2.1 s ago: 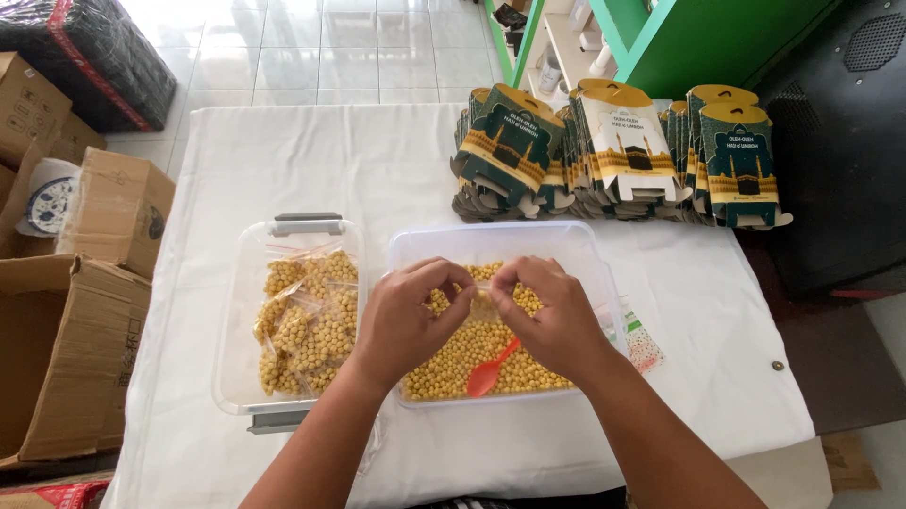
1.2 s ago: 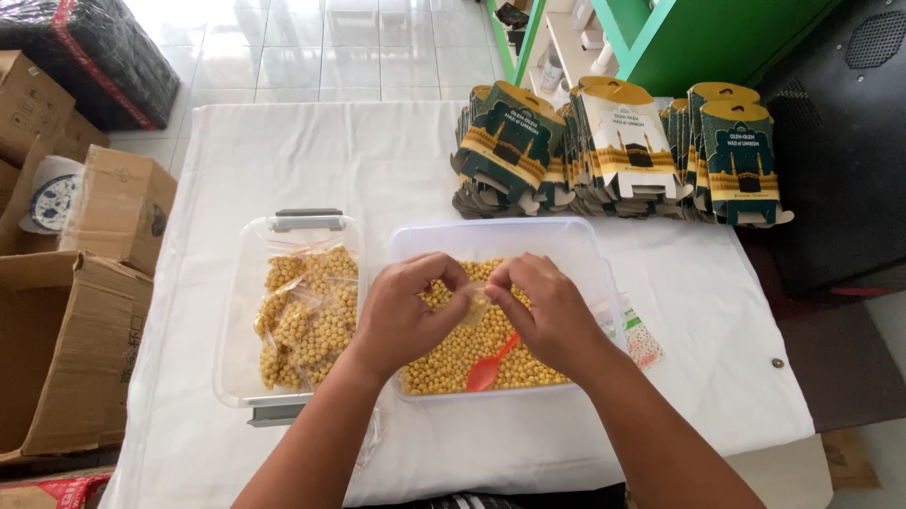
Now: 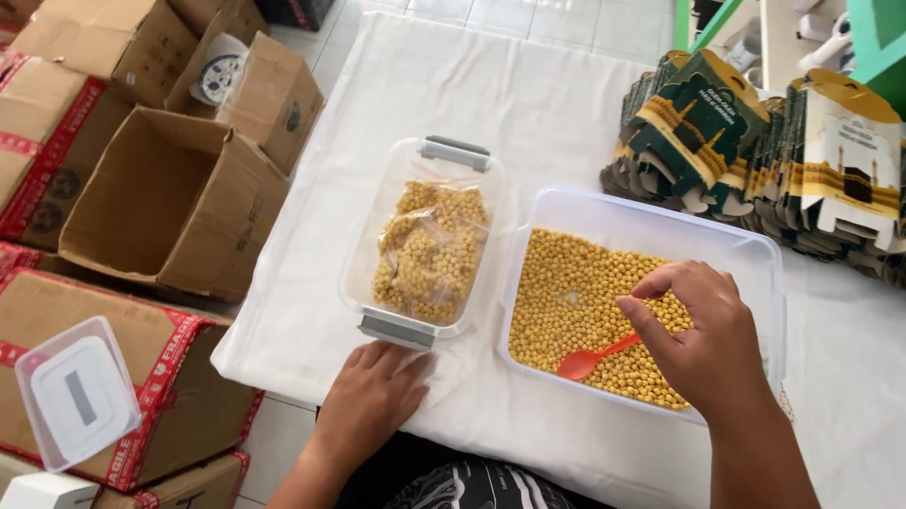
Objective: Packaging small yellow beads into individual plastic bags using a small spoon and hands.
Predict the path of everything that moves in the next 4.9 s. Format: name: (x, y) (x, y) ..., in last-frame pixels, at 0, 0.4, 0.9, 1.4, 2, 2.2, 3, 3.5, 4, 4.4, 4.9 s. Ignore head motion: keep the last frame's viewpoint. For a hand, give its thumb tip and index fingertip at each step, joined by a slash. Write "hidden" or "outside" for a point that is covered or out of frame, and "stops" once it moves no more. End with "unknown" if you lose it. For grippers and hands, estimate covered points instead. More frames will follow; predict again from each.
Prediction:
small clear zip bag: hidden (419, 373) (383, 382) (607, 287) (652, 260) (663, 270) (652, 270) (650, 268) (640, 255) (644, 265) (642, 281)
left hand: (426, 387)/(430, 360) (408, 377)/(407, 377) (384, 381)/(390, 371) (627, 297)/(621, 280) (651, 280)/(627, 270) (662, 298)/(646, 294) (654, 284)/(649, 278) (647, 277)/(646, 274) (640, 279)/(641, 277) (642, 280)/(643, 277) (640, 289)/(633, 290)
right hand: (625, 303)/(639, 304) (619, 308)/(632, 307) (615, 308)/(627, 307) (621, 319)/(634, 276) (667, 281)/(675, 259) (652, 287)/(669, 256) (642, 292)/(664, 260) (642, 289)/(655, 281) (637, 282)/(643, 279) (639, 280)/(641, 295) (649, 288)/(649, 305)

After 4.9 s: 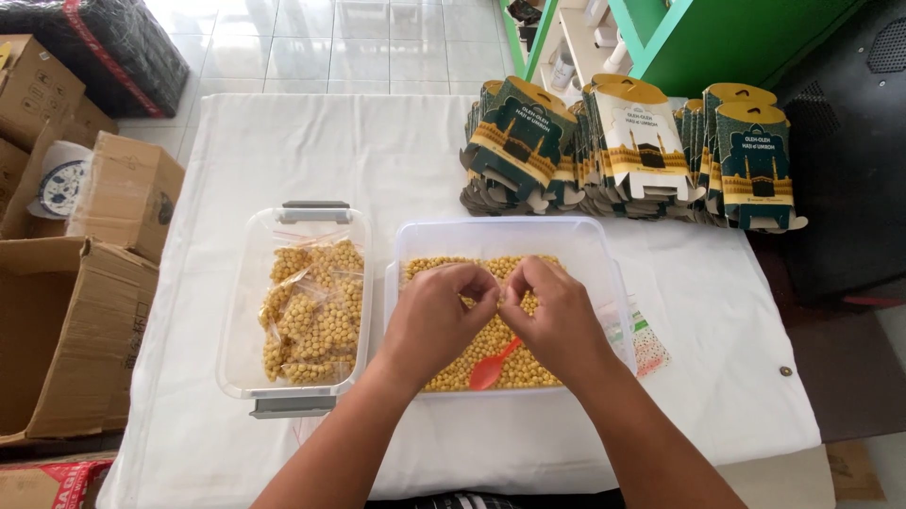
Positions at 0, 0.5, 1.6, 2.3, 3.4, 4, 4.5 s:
red plastic spoon: (493, 366) (493, 366) (493, 366) (493, 366) (468, 290) (469, 322) (470, 343)
small clear zip bag: (498, 287) (500, 269) (492, 260) (500, 284) (464, 259) (469, 269) (475, 272)
left hand: (496, 295)/(493, 297) (505, 285)/(500, 289) (492, 285)/(485, 295) (511, 313)/(514, 256) (475, 252)/(464, 231) (484, 263)/(469, 238) (503, 284)/(475, 246)
right hand: (507, 292)/(512, 305) (494, 289)/(512, 277) (506, 281)/(495, 284) (508, 284)/(498, 290) (506, 299)/(493, 292) (488, 322)/(498, 324) (501, 326)/(510, 333)

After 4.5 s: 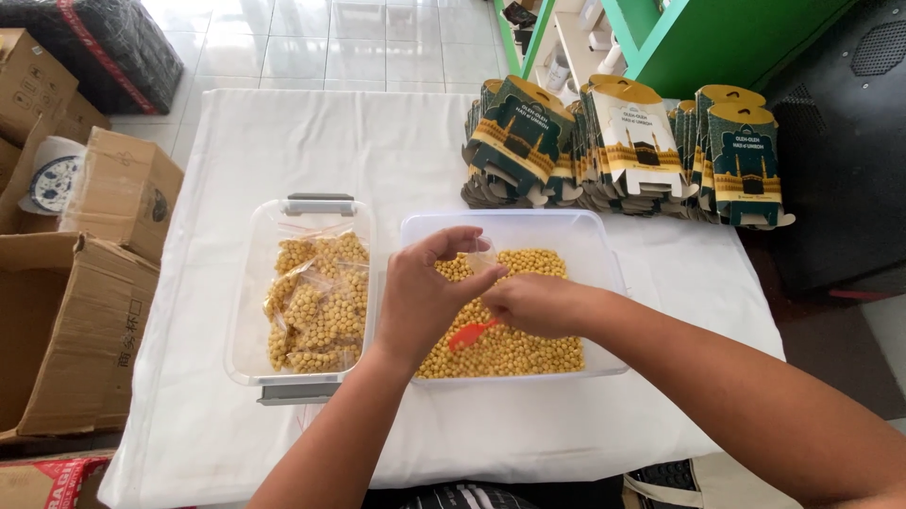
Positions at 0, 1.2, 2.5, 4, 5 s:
red plastic spoon: (471, 334) (544, 271) (512, 342) (525, 282) (495, 343)
small clear zip bag: (480, 259) (491, 289) (488, 279) (484, 287) (486, 273)
left hand: (507, 270)/(479, 235) (508, 300)/(506, 267) (509, 292)/(498, 258) (503, 294)/(496, 257) (504, 281)/(495, 246)
right hand: (502, 317)/(511, 324) (582, 263)/(588, 278) (544, 326)/(537, 334) (554, 276)/(554, 285) (523, 328)/(524, 333)

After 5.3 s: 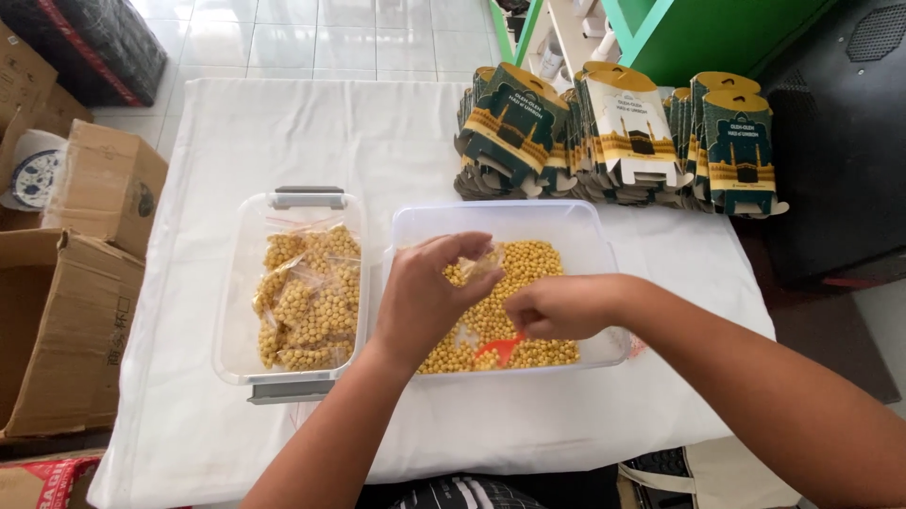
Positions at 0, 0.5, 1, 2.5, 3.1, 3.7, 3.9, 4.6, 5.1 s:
red plastic spoon: (500, 348) (548, 273) (527, 260) (493, 336) stops
small clear zip bag: (481, 266) (482, 275) (487, 279) (491, 244) (497, 255) (495, 262) (496, 265) (493, 263) (488, 256)
left hand: (498, 273)/(490, 239) (499, 283)/(498, 248) (499, 287)/(501, 248) (476, 237)/(476, 233) (486, 240)/(484, 238) (487, 242)/(483, 246) (490, 245)/(487, 247) (482, 243)/(483, 251) (493, 245)/(486, 241)
right hand: (530, 332)/(526, 334) (590, 259)/(583, 273) (569, 250)/(565, 248) (506, 234)/(505, 227) (513, 232)/(512, 236) (500, 245)/(505, 247) stops

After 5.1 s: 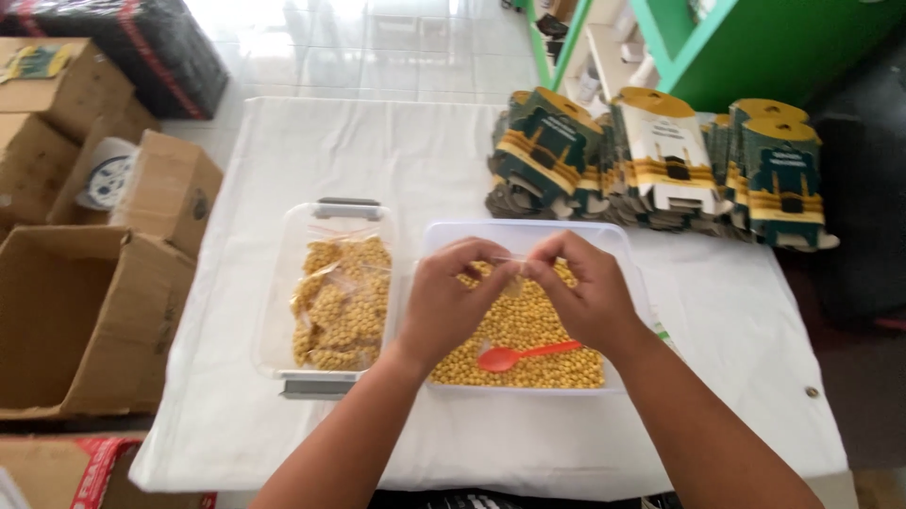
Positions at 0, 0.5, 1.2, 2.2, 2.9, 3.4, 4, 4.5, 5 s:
small clear zip bag: (512, 276) (355, 272) hidden hidden hidden hidden hidden hidden hidden
small clear zip bag: hidden hidden hidden (478, 283) (499, 270) (514, 267) (514, 276) stops
left hand: (517, 265)/(511, 261) (351, 254)/(347, 224) (352, 434)/(351, 427) (484, 296)/(467, 292) (521, 276)/(515, 266) (505, 261)/(492, 230) (518, 277)/(513, 274) (514, 274)/(513, 275) (510, 287)/(506, 298)
right hand: (527, 262)/(528, 268) (519, 264)/(533, 271) (531, 269)/(541, 275) (497, 319)/(501, 281) (517, 271)/(520, 241) (518, 263)/(524, 271) (510, 277)/(523, 287) (511, 273)/(517, 283) (510, 282)/(519, 297)

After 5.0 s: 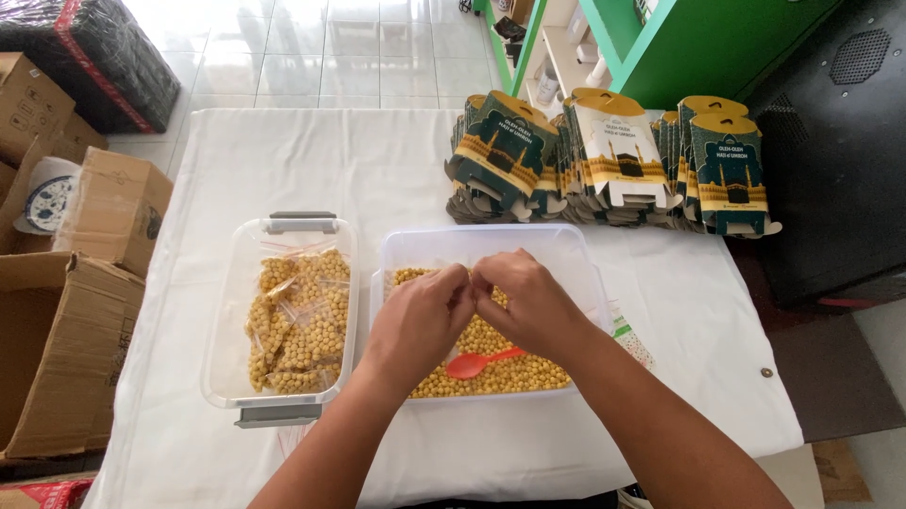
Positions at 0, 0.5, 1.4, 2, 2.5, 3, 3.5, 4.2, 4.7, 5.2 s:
red plastic spoon: (480, 362) (480, 362) (480, 362) (480, 362) (480, 362) (459, 358) (440, 370) (527, 301) (510, 291) (504, 313)
small clear zip bag: (471, 284) (470, 284) (469, 280) (466, 286) (468, 287) (455, 272) (453, 281) (457, 296) (469, 305) (459, 296)
left hand: (467, 293)/(464, 305) (466, 296)/(459, 304) (466, 289)/(461, 289) (481, 307)/(475, 264) (480, 299)/(473, 269) (470, 276)/(457, 261) (477, 285)/(457, 261) (484, 311)/(468, 272) (480, 324)/(471, 288) (480, 301)/(469, 276)
right hand: (467, 289)/(477, 303) (478, 285)/(488, 300) (477, 279)/(468, 283) (467, 286)/(467, 285) (485, 273)/(477, 269) (504, 360)/(501, 357) (467, 363)/(469, 368) (561, 291)/(555, 305) (530, 281)/(545, 294) (537, 301)/(530, 306)

